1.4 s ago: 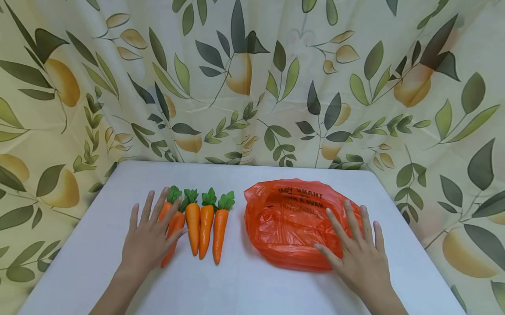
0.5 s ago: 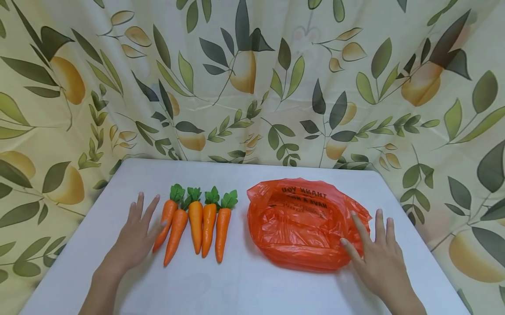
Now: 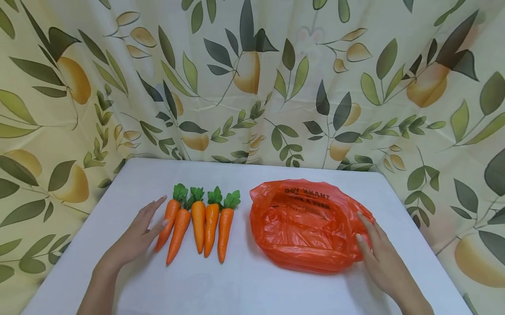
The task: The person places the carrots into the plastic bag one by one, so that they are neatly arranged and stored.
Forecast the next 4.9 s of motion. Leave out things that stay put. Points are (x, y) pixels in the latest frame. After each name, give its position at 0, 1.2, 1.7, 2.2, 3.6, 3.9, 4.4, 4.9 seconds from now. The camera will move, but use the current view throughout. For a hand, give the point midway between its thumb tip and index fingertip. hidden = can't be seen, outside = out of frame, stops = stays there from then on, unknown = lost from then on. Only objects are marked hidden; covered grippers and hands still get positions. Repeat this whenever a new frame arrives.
orange toy carrot with green leaves: (169, 218) (169, 218) (170, 219) (170, 219) (190, 201) (203, 199) (224, 197) (244, 197)
left hand: (176, 209) (183, 205) (186, 208) (185, 208) (202, 190) (214, 189) (235, 186) (255, 186)
right hand: (364, 223) (362, 224) (364, 226) (363, 228) (362, 232) (360, 235) stops

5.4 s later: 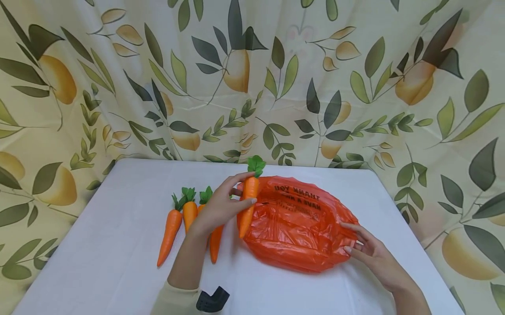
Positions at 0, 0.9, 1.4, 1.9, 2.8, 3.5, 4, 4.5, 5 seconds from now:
orange toy carrot with green leaves: (249, 199) (286, 207) (305, 213) (321, 227) (314, 229) (313, 221) (313, 231) stops
left hand: (264, 186) (302, 194) (320, 200) (337, 214) (331, 218) (326, 210) (329, 224) (329, 227) (326, 222)

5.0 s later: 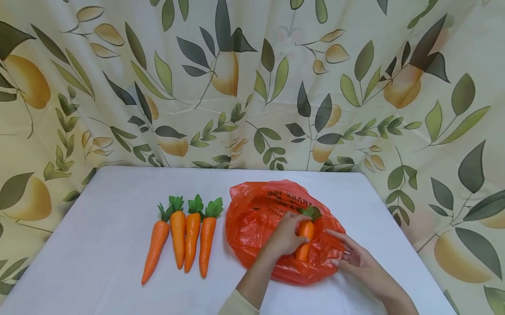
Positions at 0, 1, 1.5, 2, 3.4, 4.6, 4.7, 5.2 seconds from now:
reddish-orange toy carrot with green leaves: (156, 247) (156, 247) (156, 247) (156, 247) (156, 249) (166, 224) (170, 219) (190, 210)
left hand: (319, 228) (289, 217) (255, 224) (209, 222) (177, 240) (186, 212) (190, 209) (210, 202)

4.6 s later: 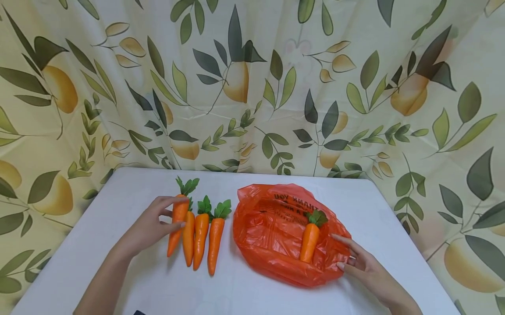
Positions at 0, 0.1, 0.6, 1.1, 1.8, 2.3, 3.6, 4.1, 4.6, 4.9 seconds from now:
reddish-orange toy carrot with green leaves: (178, 221) (182, 216) (202, 209) (223, 208) (249, 210) (268, 213) (294, 227) (299, 232) (299, 230) (299, 235)
left hand: (197, 211) (200, 208) (219, 202) (241, 199) (265, 202) (283, 206) (312, 218) (318, 223) (317, 221) (317, 227)

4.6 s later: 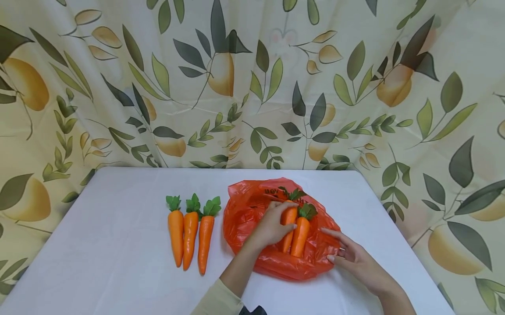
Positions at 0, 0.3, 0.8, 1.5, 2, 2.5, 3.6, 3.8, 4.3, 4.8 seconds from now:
left hand: (307, 215) (308, 221) (307, 225) (306, 225) (307, 227) (302, 224) (281, 213) (275, 216) (248, 218) (222, 217)

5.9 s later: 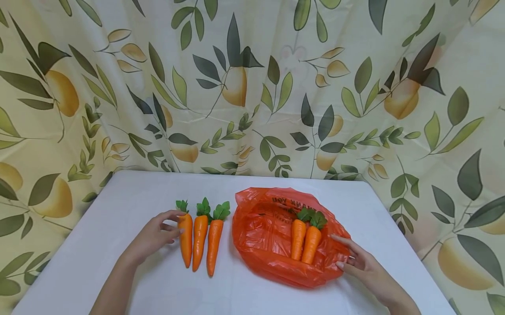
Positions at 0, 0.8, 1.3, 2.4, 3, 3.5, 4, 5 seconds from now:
yellow-orange toy carrot with green leaves: (186, 236) (186, 236) (190, 235) (187, 232) (188, 225) (192, 221) (197, 219) (217, 217)
left hand: (194, 222) (196, 222) (202, 222) (200, 220) (200, 213) (204, 208) (207, 205) (227, 203)

